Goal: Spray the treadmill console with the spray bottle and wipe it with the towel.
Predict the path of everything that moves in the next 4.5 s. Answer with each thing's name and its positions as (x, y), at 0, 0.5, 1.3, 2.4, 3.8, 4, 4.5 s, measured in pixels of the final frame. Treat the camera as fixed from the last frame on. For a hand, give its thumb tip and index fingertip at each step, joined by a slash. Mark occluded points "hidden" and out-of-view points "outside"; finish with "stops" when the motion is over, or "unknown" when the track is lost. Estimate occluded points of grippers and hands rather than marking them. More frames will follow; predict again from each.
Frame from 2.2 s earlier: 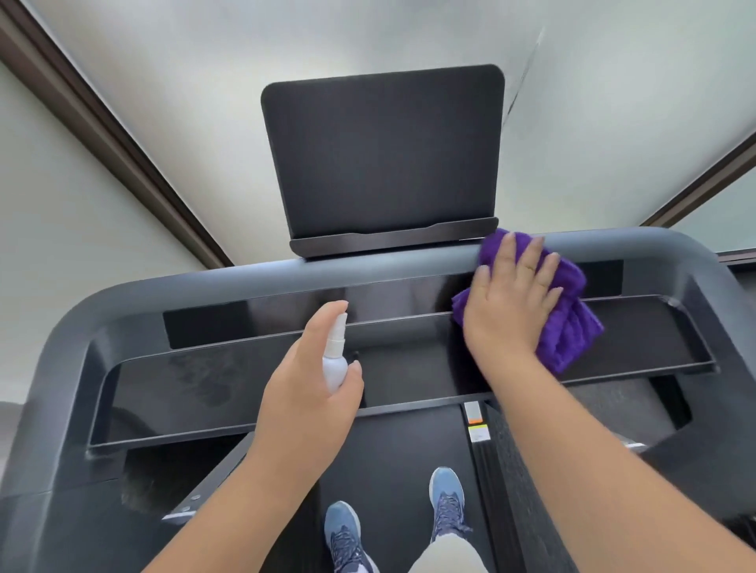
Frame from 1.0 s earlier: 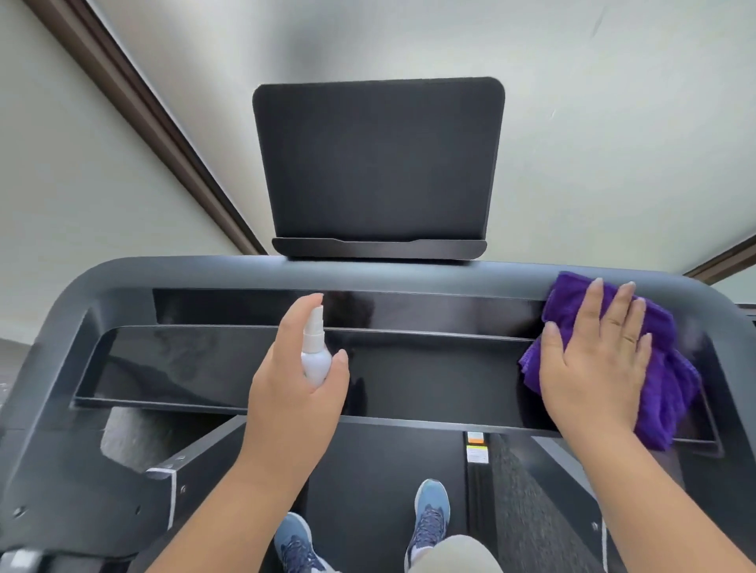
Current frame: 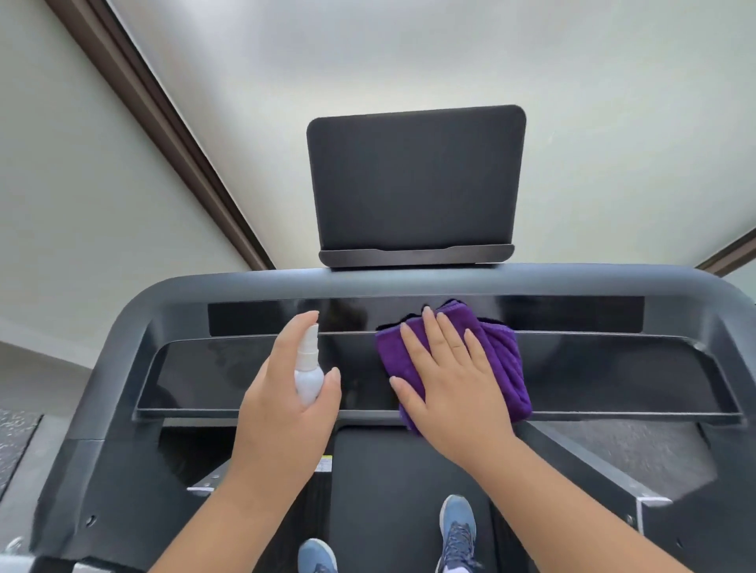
small white spray bottle: (308, 380) (337, 376) (144, 432) (153, 330) (193, 380) (186, 386) (76, 440)
purple towel: (458, 362) (662, 350) (314, 332) (503, 377) (520, 363) (565, 356) (294, 317)
left hand: (337, 374)/(317, 317) (358, 374)/(343, 318) (167, 419)/(144, 376) (159, 337)/(146, 288) (217, 370)/(190, 328) (210, 377)/(184, 335) (110, 424)/(74, 385)
right hand: (399, 375)/(411, 322) (614, 321)/(666, 295) (256, 335)/(287, 288) (458, 371)/(479, 330) (480, 349)/(498, 312) (529, 330)/(573, 307) (231, 317)/(267, 275)

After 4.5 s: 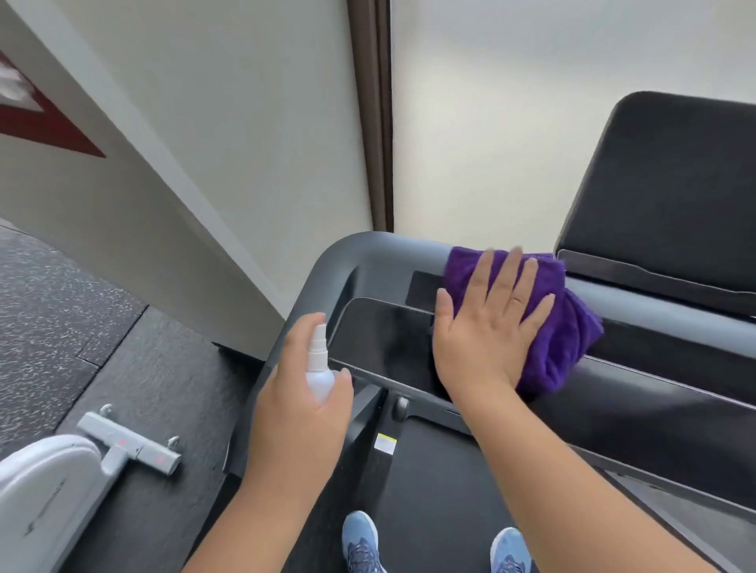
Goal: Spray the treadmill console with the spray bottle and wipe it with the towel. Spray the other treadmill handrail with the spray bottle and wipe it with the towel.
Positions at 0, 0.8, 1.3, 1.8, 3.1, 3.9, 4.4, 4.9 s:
small white spray bottle: (319, 380) (376, 407) (300, 438) (214, 470) (235, 498) outside outside outside
purple towel: (526, 317) (595, 410) (645, 391) (408, 286) (501, 324) (335, 277) (350, 278) (311, 344)
left hand: (344, 374)/(330, 323) (396, 398)/(380, 346) (327, 423)/(302, 374) (252, 450)/(215, 402) (252, 471)/(217, 447) outside/(129, 571) outside/(113, 572) outside
right hand: (451, 293)/(499, 259) (532, 422)/(533, 370) (581, 360)/(643, 336) (331, 273)/(362, 236) (450, 381)/(445, 313) (272, 304)/(268, 308) (328, 303)/(318, 265) (249, 374)/(264, 357)

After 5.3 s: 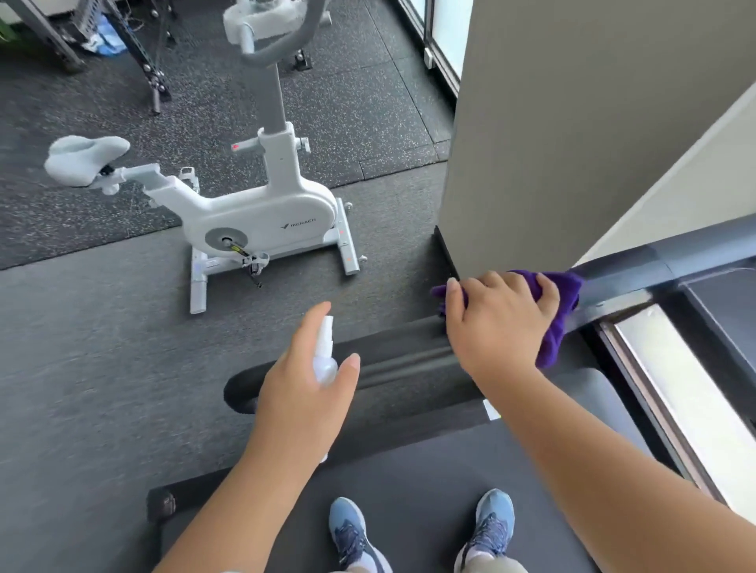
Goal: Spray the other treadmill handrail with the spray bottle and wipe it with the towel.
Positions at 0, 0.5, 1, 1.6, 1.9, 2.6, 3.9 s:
small white spray bottle: (325, 366) (241, 359) (318, 363) (260, 417) (184, 432) (111, 485) (199, 491)
purple towel: (526, 311) (361, 355) (442, 327) (537, 306) (531, 308) (267, 371) (348, 351)
left hand: (350, 355)/(332, 305) (266, 348)/(256, 291) (344, 351)/(323, 297) (274, 397)/(254, 368) (197, 422)/(182, 389) (134, 465)/(107, 425) (208, 454)/(186, 426)
right hand: (466, 282)/(468, 307) (293, 349)/(310, 360) (393, 334)/(412, 334) (492, 295)/(510, 315) (497, 284)/(500, 308) (220, 424)/(228, 410) (272, 347)/(310, 365)

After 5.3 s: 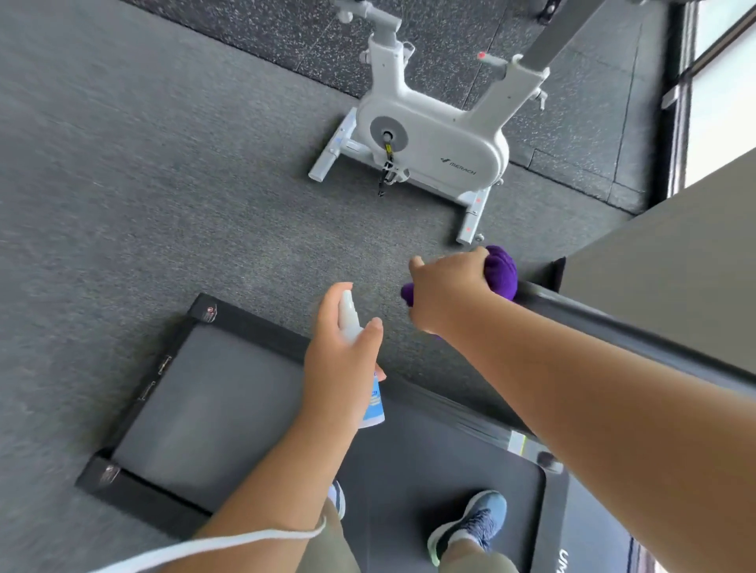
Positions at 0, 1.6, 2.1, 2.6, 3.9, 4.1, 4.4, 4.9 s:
small white spray bottle: (359, 354) (598, 417) (569, 389) (506, 375) (449, 378) (433, 368) (457, 369) (427, 363)
purple towel: (478, 275) hidden hidden (685, 483) (506, 330) (460, 308) (522, 325) (533, 311)
left hand: (373, 321)/(361, 285) (618, 408)/(629, 378) (580, 383)/(591, 355) (507, 374)/(518, 342) (466, 370)/(468, 332) (448, 364)/(459, 324) (482, 364)/(495, 318) (450, 358)/(461, 315)

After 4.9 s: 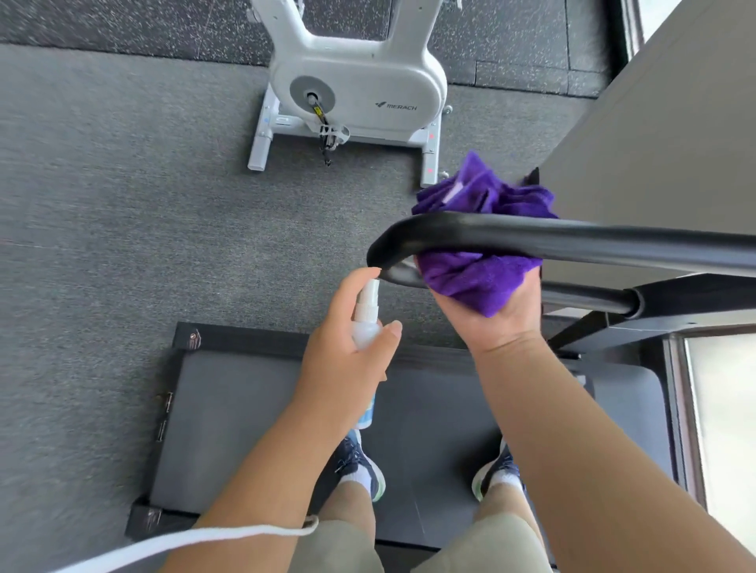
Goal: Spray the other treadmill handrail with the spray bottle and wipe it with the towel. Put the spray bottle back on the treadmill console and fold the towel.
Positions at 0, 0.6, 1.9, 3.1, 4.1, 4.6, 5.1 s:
small white spray bottle: (365, 339) (465, 337) (461, 359) outside outside outside outside
purple towel: (482, 239) (432, 259) (444, 263) outside outside outside outside
left hand: (394, 325)/(388, 273) (486, 327)/(491, 277) (481, 344)/(483, 296) outside outside outside outside
right hand: (500, 227)/(475, 209) (443, 247)/(459, 270) (465, 284)/(444, 262) outside outside outside outside

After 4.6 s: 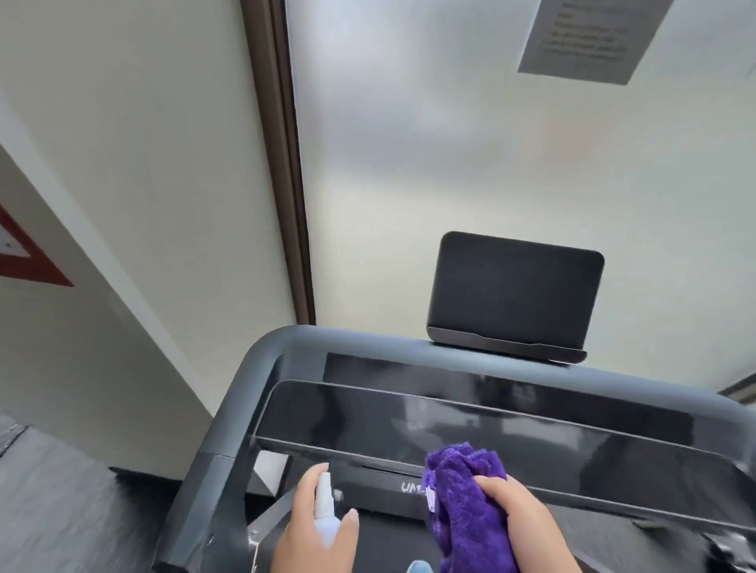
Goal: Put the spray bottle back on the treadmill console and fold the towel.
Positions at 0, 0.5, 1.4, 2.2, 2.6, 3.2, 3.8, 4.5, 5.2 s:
small white spray bottle: (327, 527) (374, 566) (401, 572) (283, 405) (270, 395) (264, 411) (284, 362) (288, 377) (298, 385)
purple towel: (468, 510) (522, 561) outside outside outside outside outside outside (486, 494)
left hand: (361, 520)/(351, 468) outside/(387, 515) (420, 528)/(394, 504) (288, 391)/(284, 376) (274, 387)/(269, 377) (278, 402)/(264, 401) (293, 351)/(284, 351) (296, 378)/(258, 375) (480, 463)/(487, 479)
right hand: (461, 488)/(455, 484) (509, 546)/(509, 550) outside outside outside outside outside (544, 564)/(541, 555) (515, 491)/(508, 476)

